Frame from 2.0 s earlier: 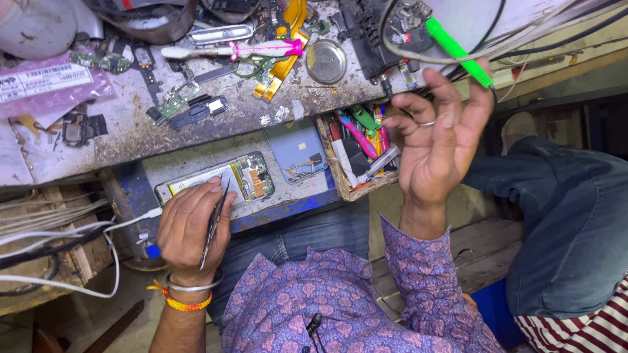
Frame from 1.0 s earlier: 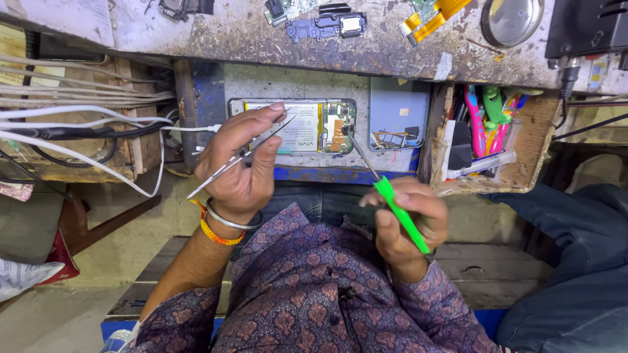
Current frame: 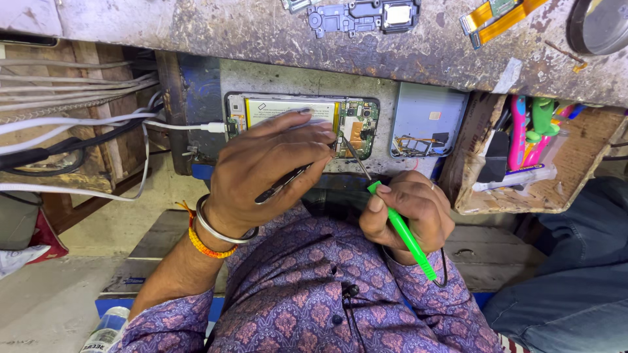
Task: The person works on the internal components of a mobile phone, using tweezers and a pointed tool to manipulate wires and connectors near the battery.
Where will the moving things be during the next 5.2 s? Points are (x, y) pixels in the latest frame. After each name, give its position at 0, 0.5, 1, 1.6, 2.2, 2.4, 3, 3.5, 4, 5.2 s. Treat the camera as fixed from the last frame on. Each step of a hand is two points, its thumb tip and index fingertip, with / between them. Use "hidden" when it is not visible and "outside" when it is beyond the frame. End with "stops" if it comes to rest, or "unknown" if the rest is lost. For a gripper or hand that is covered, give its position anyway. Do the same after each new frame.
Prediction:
green-handled soldering iron: (389, 211) (386, 210) (386, 209) (388, 209) (391, 210) (388, 208) (389, 209) (389, 208) (395, 211) (415, 221)
metal tweezers: (292, 176) (299, 184) (298, 184) (298, 183) (298, 182) (298, 183) (298, 184) (298, 184) (298, 183) (295, 188)
right hand: (377, 191)/(393, 192) (373, 190)/(390, 192) (373, 189)/(388, 190) (374, 189)/(389, 190) (378, 191)/(393, 189) (375, 190)/(392, 189) (374, 190)/(390, 189) (375, 190)/(392, 190) (385, 194)/(401, 192) (396, 208)/(409, 198)

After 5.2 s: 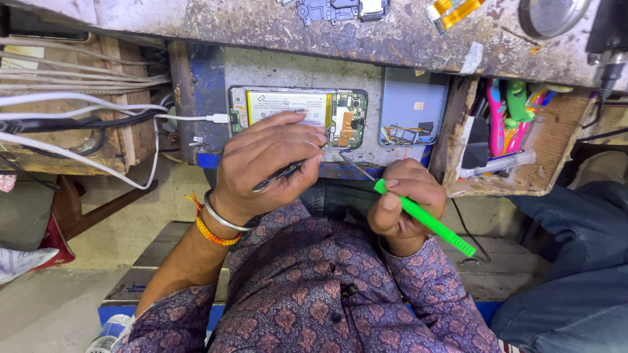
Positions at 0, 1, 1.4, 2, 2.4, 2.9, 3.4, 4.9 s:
metal tweezers: (289, 170) (299, 175) stops
left hand: (316, 150)/(312, 149) (333, 154)/(322, 141) (333, 155)/(322, 142) (334, 158)/(324, 147) (342, 148)/(330, 138) (331, 158)/(323, 148) stops
right hand: (386, 191)/(398, 182) (401, 192)/(410, 170) (392, 183)/(400, 174) (379, 184)/(403, 178) (379, 176)/(400, 171) stops

